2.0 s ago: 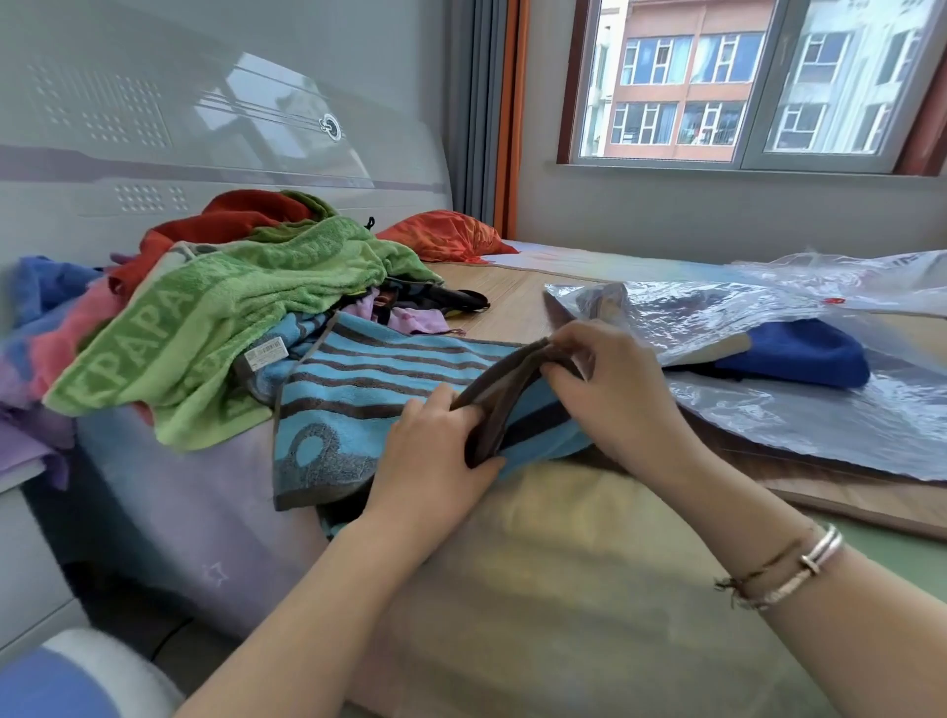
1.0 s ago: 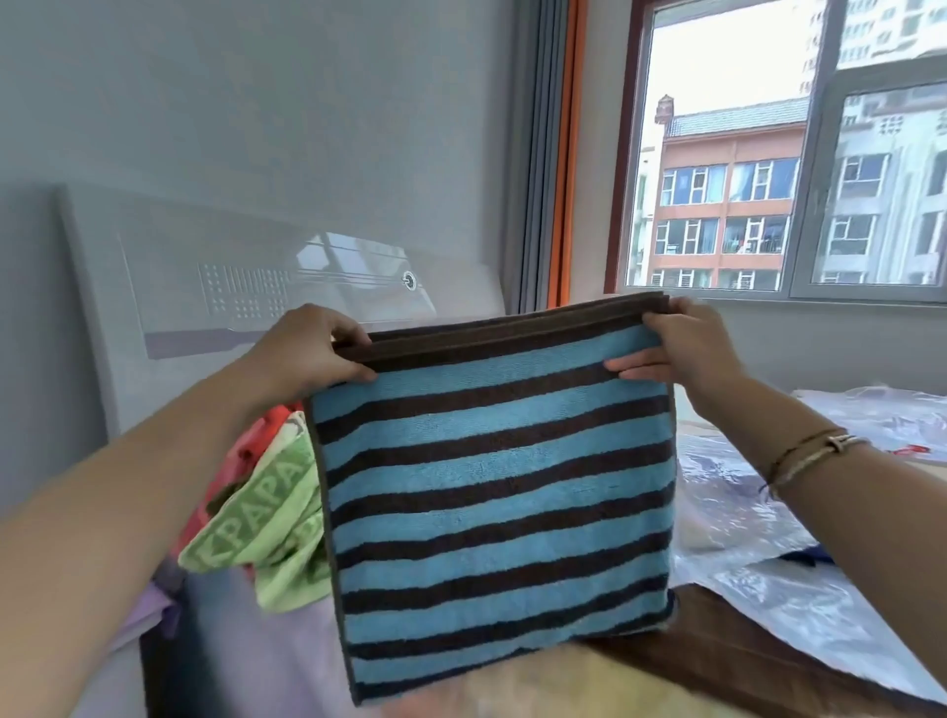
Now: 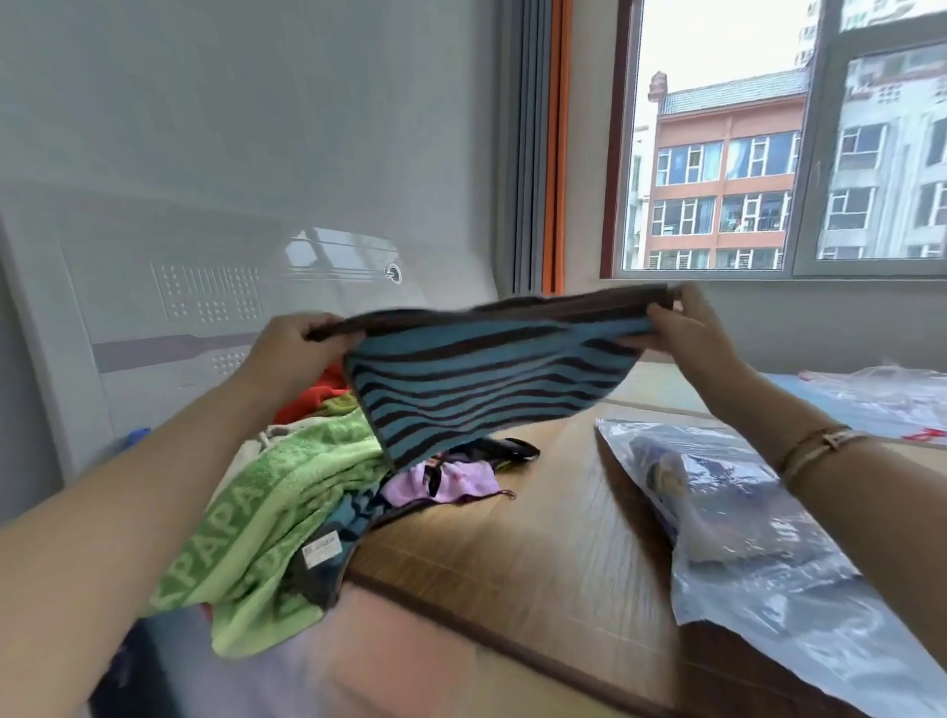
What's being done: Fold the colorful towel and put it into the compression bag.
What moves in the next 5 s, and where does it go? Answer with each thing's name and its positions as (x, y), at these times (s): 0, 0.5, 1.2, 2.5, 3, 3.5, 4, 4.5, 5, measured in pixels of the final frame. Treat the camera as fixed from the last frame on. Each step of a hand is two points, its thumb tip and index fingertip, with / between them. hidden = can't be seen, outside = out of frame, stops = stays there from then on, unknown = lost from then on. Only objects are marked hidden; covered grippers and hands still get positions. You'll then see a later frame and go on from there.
blue and brown striped towel: (485, 370) (501, 603) (483, 578) (593, 575) (556, 561) (556, 542) outside outside (854, 603)
clear plastic compression bag: (777, 540) (777, 540) (777, 540) (777, 540) (777, 540) (777, 540) (777, 540) (777, 540) outside
left hand: (362, 334)/(366, 334) (376, 609)/(367, 625) (405, 537)/(370, 513) (616, 525)/(617, 557) (538, 551)/(513, 571) (548, 547)/(541, 515) outside/(742, 676) (828, 611)/(837, 592) (793, 561)/(837, 468)
right hand: (650, 308)/(649, 303) (653, 530)/(647, 535) (552, 552)/(554, 517) (651, 495)/(646, 483) (594, 579)/(578, 557) (607, 590)/(592, 539) (789, 716)/(755, 610) outside (900, 522)/(906, 522)

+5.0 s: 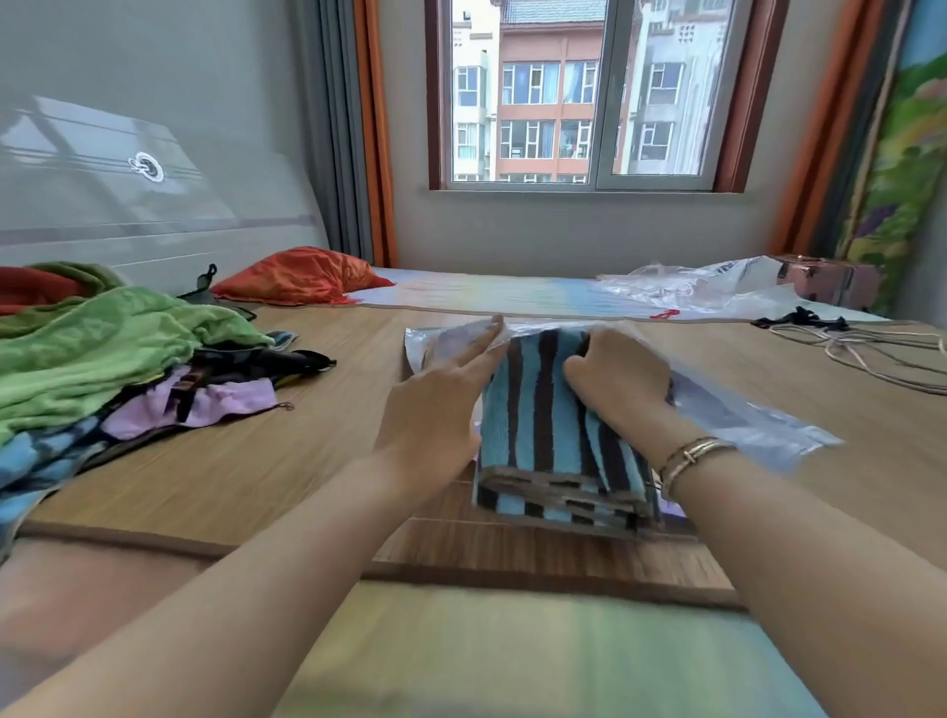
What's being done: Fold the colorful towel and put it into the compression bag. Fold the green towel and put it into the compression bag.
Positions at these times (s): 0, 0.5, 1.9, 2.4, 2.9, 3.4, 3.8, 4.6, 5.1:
blue and brown striped towel: (550, 437) (488, 420) (499, 399) (493, 382) (470, 426) stops
green lettered towel: (96, 352) (96, 352) (96, 352) (96, 352) (96, 352) (96, 352) (96, 352) (69, 409) (242, 464)
clear plastic compression bag: (636, 392) (615, 405) (600, 418) (567, 413) (563, 444) (316, 423) stops
left hand: (492, 408)/(519, 315) (425, 418)/(473, 317) (420, 448)/(454, 351) (402, 436)/(462, 348) (349, 471)/(426, 411) (28, 568)/(84, 501) outside outside (110, 526)/(77, 518)
right hand: (583, 362)/(587, 362) (485, 374)/(495, 343) (445, 439)/(439, 408) (444, 417)/(431, 382) (443, 465)/(458, 478) (187, 534)/(192, 536) (7, 457)/outside (177, 388)/(100, 409) (264, 467)/(225, 474)

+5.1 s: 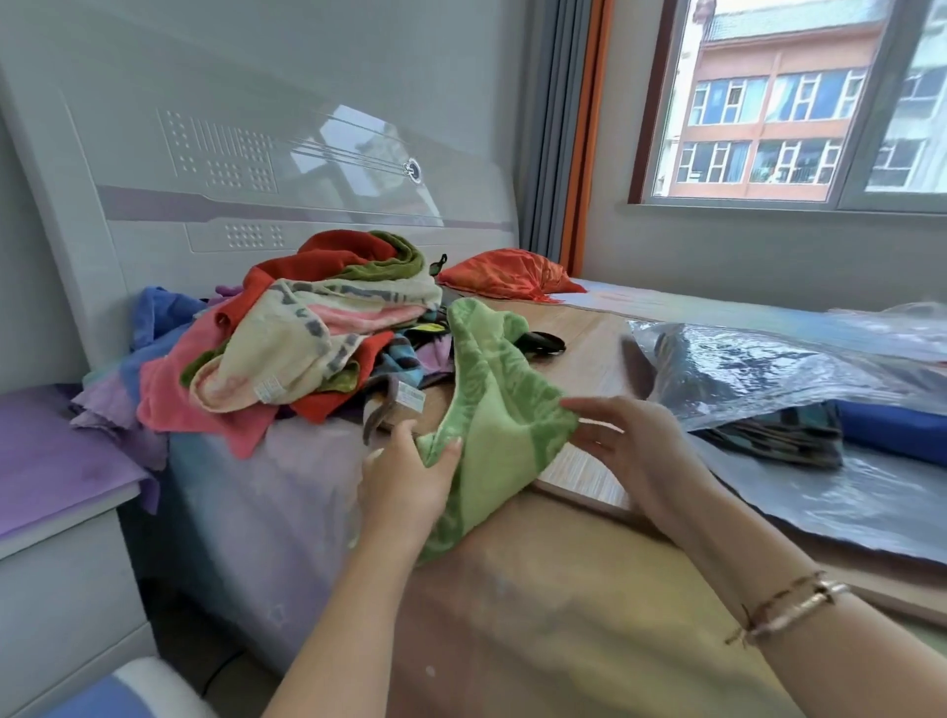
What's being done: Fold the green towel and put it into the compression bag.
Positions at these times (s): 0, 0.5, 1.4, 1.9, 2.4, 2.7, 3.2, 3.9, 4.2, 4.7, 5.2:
green lettered towel: (491, 422) (520, 479) (545, 494) (623, 495) (645, 529) (633, 474) (693, 403) (593, 467) (589, 439) (573, 455) (590, 466)
clear plastic compression bag: (806, 415) (806, 415) (885, 442) outside (941, 451) stops
left hand: (457, 434)/(421, 424) (504, 444)/(493, 473) (559, 444)/(537, 434) (668, 461)/(650, 443) (677, 385)/(674, 385) (584, 327)/(583, 314) (397, 158)/(412, 155) (449, 265)/(454, 267) (493, 289)/(480, 287) (697, 477)/(694, 465) (706, 463)/(707, 465)
right hand: (597, 412)/(563, 410) (547, 455)/(536, 469) (644, 420)/(702, 389) (819, 461)/(877, 436) (710, 417)/(671, 439) (813, 348)/(801, 342) outside (757, 310)/(743, 316) (683, 304)/(679, 319) (721, 493)/(722, 469) (790, 558)/(771, 549)

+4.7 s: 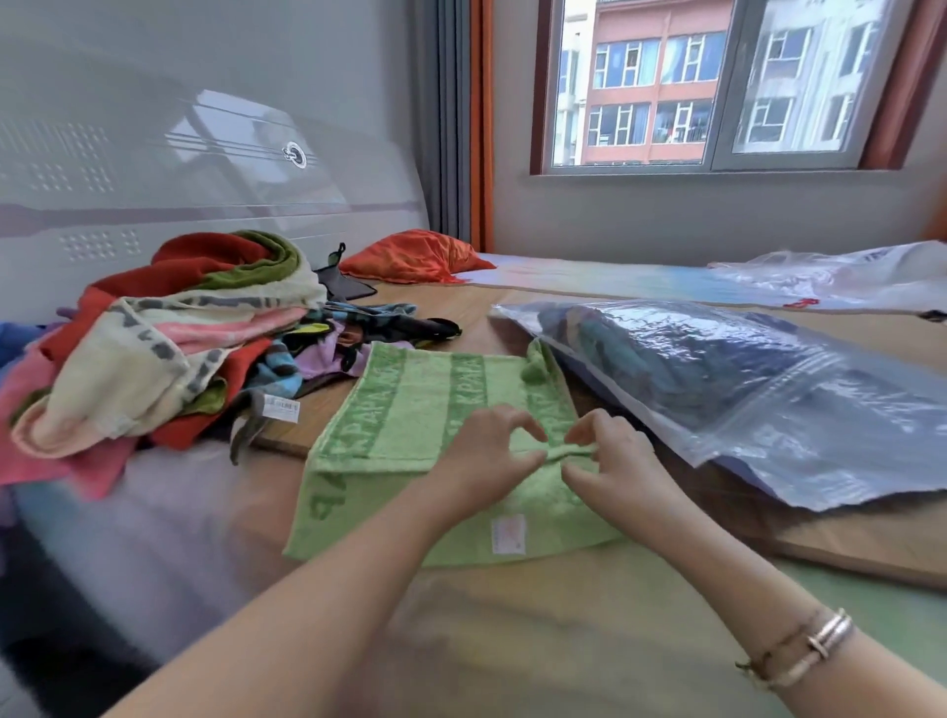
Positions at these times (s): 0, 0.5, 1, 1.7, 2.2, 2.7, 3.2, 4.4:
green lettered towel: (436, 444) (449, 453) (440, 462) (438, 465) (490, 422) (445, 398) (445, 272) (462, 445)
left hand: (545, 448)/(545, 437) (558, 432)/(561, 433) (549, 452)/(554, 456) (545, 501)/(535, 479) (392, 420)/(389, 430) (303, 117)/(247, 148) (281, 100)/(284, 103) (358, 366)/(354, 369)
right hand: (562, 460)/(563, 439) (612, 508)/(596, 504) (576, 456)/(583, 459) (590, 437)/(582, 428) (637, 355)/(628, 348) (701, 68)/(696, 72) (623, 74)/(615, 69) (586, 386)/(569, 350)

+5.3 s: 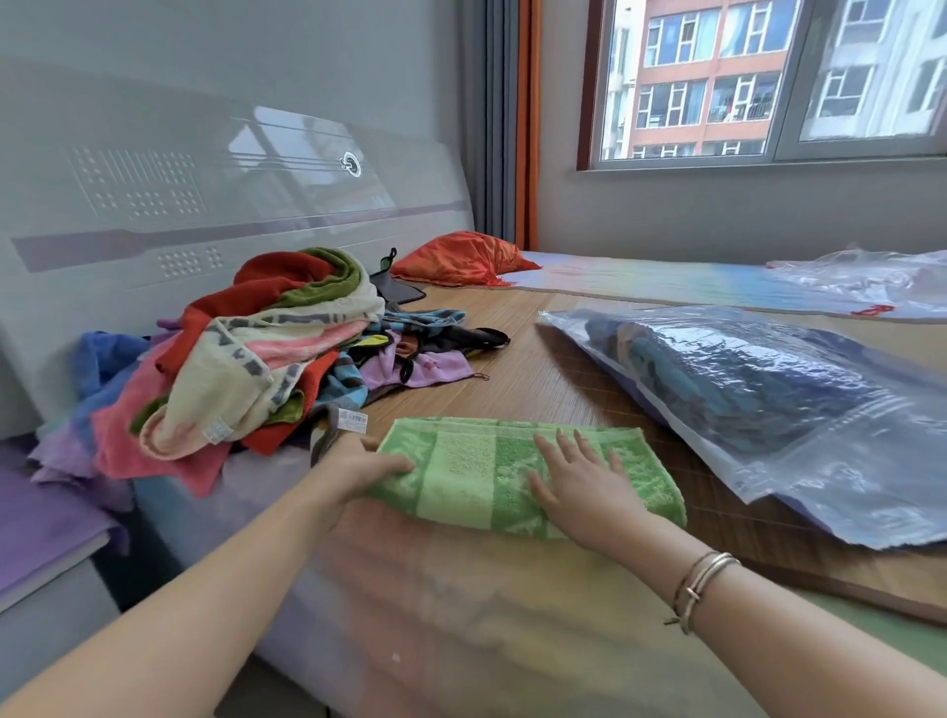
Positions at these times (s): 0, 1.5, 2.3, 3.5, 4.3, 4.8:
green lettered towel: (515, 474) (641, 527) outside (846, 371) (858, 391) (793, 425)
clear plastic compression bag: (777, 407) (777, 407) (871, 394) (891, 425) (890, 429) (681, 432)
left hand: (414, 465)/(390, 453) (661, 431)/(659, 428) (833, 426)/(918, 345) (786, 356)/(893, 278) (763, 416)/(856, 384) (430, 471)/(469, 449)
right hand: (527, 468)/(537, 425) (699, 483)/(651, 346) outside (776, 384)/(819, 330) (801, 428)/(795, 390) (522, 487)/(519, 486)

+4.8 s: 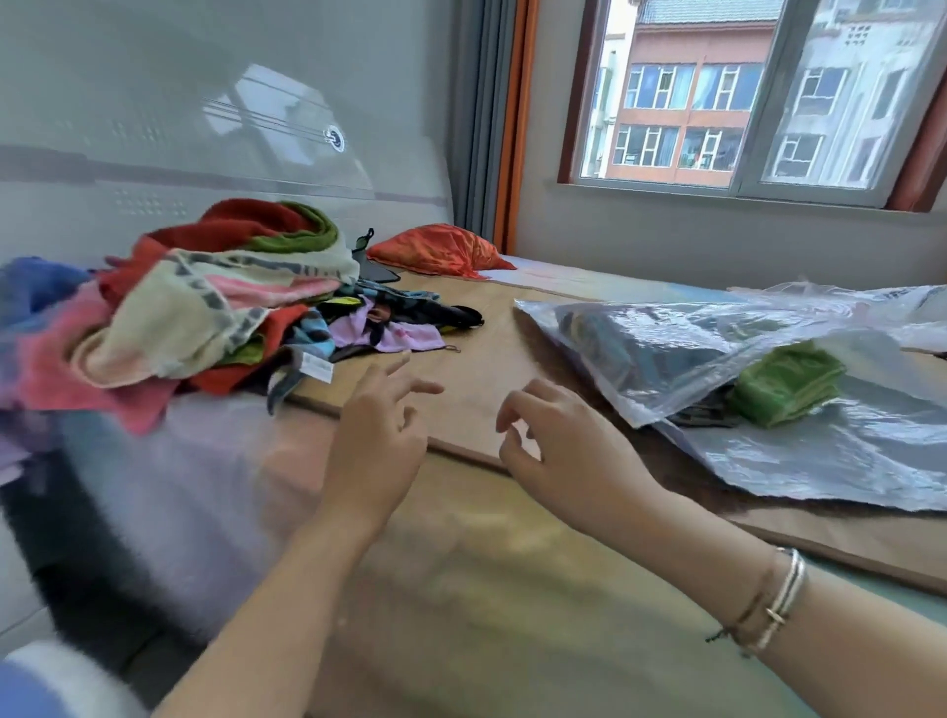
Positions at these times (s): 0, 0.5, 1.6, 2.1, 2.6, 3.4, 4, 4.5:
cream towel with pink lanterns: (200, 308) (168, 293) (452, 444) (456, 457) (433, 458) (489, 525) (553, 223) (522, 242)
left hand: (405, 410)/(448, 389) (131, 370)/(138, 334) (371, 403)/(319, 404) (409, 495)/(410, 487) (385, 395)/(370, 406) (440, 415)/(442, 430) (345, 8)/(355, 17) outside
right hand: (503, 423)/(498, 425) (234, 314)/(254, 306) (562, 390)/(574, 396) (509, 405)/(505, 413) (477, 389)/(481, 406) (520, 416)/(546, 442) (754, 25)/(743, 16) outside

